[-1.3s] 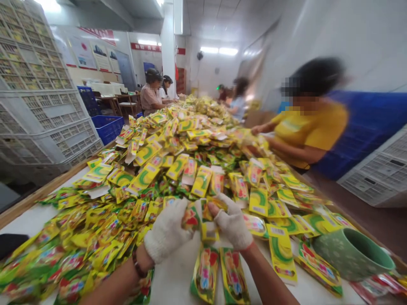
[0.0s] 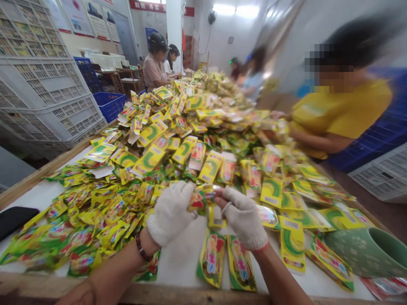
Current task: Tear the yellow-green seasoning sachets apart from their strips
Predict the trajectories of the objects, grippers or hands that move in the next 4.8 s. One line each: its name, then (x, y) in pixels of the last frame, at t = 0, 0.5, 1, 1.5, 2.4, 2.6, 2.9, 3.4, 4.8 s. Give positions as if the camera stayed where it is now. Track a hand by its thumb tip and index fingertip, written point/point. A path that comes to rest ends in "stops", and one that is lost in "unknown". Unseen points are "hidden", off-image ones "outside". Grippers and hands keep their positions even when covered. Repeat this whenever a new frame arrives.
yellow-green sachet pack: (200, 201) (203, 205) (201, 214) (201, 219) (202, 215) (202, 212) (200, 215) (202, 215) (188, 247)
left hand: (192, 207)/(193, 191) (205, 199)/(204, 187) (206, 203)/(201, 191) (214, 232)/(214, 225) (214, 229)/(207, 223) (209, 232)/(204, 225) (210, 231)/(206, 226) (207, 234)/(202, 228) (148, 214)/(149, 218)
right hand: (214, 198)/(211, 194) (214, 197)/(215, 195) (211, 199)/(211, 202) (209, 208)/(202, 190) (210, 206)/(200, 192) (209, 203)/(201, 194) (208, 206)/(199, 194) (209, 208)/(198, 197) (193, 204)/(197, 198)

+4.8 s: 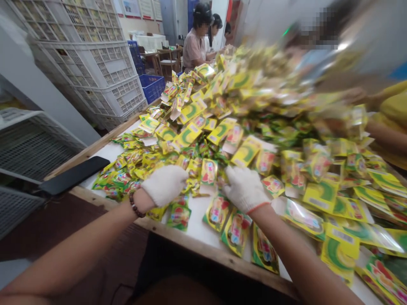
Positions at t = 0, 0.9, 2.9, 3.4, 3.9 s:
yellow-green sachet pack: hidden (233, 167) (233, 165) (237, 167) (276, 162)
left hand: (183, 179)/(183, 183) (227, 153)/(219, 149) (231, 156)/(222, 158) (237, 163)/(227, 161) (200, 182)/(223, 176)
right hand: (223, 181)/(227, 177) (247, 163)/(244, 156) (237, 166)/(238, 168) (233, 164)/(239, 160) (277, 156)/(273, 151)

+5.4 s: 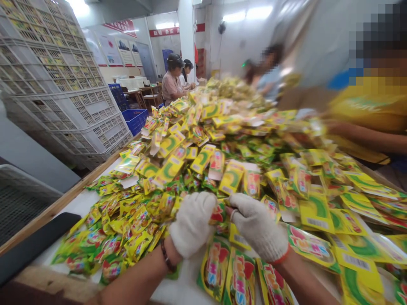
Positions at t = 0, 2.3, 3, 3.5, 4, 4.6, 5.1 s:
yellow-green sachet pack: (219, 213) (214, 219) (214, 214) (230, 238) (249, 266) stops
right hand: (231, 204)/(231, 213) (221, 207)/(213, 196) (223, 207)/(213, 196) (234, 192)/(228, 193) (215, 210)/(218, 200) (221, 202)/(224, 210) (218, 205)/(213, 196)

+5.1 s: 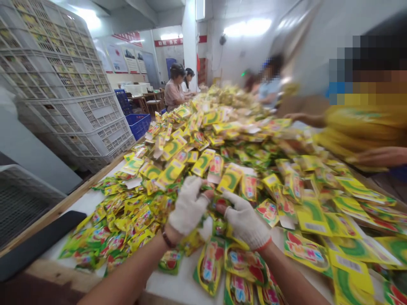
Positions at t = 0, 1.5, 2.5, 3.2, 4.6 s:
yellow-green sachet pack: (216, 204) (212, 201) (221, 213) (220, 208) (220, 209)
left hand: (207, 188)/(206, 182) (198, 206)/(207, 190) (209, 217)/(222, 200) (218, 211)/(219, 197) (227, 222)/(228, 216)
right hand: (217, 204)/(212, 196) (229, 197)/(225, 193) (234, 210)/(235, 216) (222, 211)/(227, 215) (229, 198)/(226, 182)

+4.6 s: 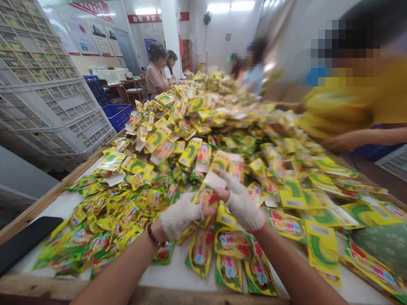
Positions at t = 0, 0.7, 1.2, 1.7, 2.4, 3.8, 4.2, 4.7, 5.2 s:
yellow-green sachet pack: (207, 197) (207, 203) (205, 199) (204, 251) stops
yellow-green sachet pack: (190, 152) (190, 152) (190, 152) (190, 152) (190, 152) (190, 152) (192, 149) (204, 189) (201, 191)
left hand: (215, 210)/(216, 204) (218, 214)/(214, 209) (210, 195)/(208, 200) (185, 204)/(192, 200) (176, 210)/(181, 211) (212, 192)/(201, 187) (199, 161)/(193, 152) (210, 189)/(211, 179) (198, 197)/(196, 184)
right hand: (215, 186)/(213, 170) (212, 186)/(208, 183) (212, 190)/(204, 183) (212, 205)/(209, 211) (208, 192)/(208, 189) (212, 191)/(213, 183) (219, 179)/(216, 179) (224, 179)/(220, 177) (220, 184)/(217, 180)

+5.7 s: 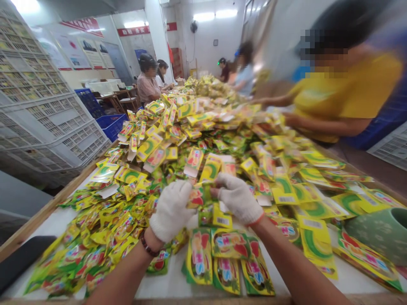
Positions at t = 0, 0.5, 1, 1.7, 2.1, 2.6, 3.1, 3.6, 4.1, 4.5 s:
yellow-green sachet pack: (198, 197) (201, 195) (199, 200) (196, 196) (197, 203) (194, 202) (199, 207) (194, 204) (206, 213) (230, 267)
left hand: (195, 203)/(193, 187) (201, 201)/(200, 187) (199, 193)/(193, 179) (205, 210)/(208, 199) (208, 214)/(202, 211) (206, 208)/(204, 207) (204, 222)/(201, 216) (202, 206)/(201, 207) (189, 188)/(183, 198) (190, 199)/(192, 199)
right hand: (210, 191)/(208, 189) (208, 200)/(196, 192) (206, 186)/(208, 180) (205, 188)/(208, 176) (203, 188)/(196, 185) (201, 194)/(193, 182) (199, 194)/(195, 192) (201, 197)/(193, 182) (207, 195)/(203, 190) (203, 210)/(202, 206)

